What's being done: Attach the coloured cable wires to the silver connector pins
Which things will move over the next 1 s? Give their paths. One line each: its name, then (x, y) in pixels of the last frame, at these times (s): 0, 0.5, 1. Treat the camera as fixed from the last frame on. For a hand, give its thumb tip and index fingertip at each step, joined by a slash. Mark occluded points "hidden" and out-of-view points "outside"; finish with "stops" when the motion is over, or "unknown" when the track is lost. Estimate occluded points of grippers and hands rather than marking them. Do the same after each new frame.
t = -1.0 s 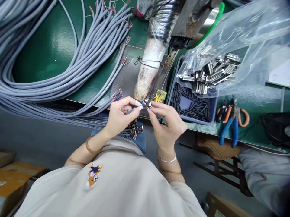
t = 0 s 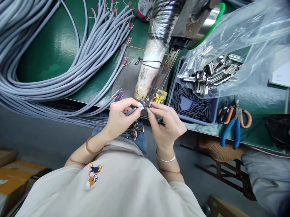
grey cable with coloured wire ends: (140, 106) (139, 108) (140, 112)
left hand: (141, 108)/(141, 110) (139, 111)/(141, 112) (141, 115)/(143, 120)
right hand: (149, 110)/(149, 111) (149, 113)/(148, 115) (148, 117)/(147, 119)

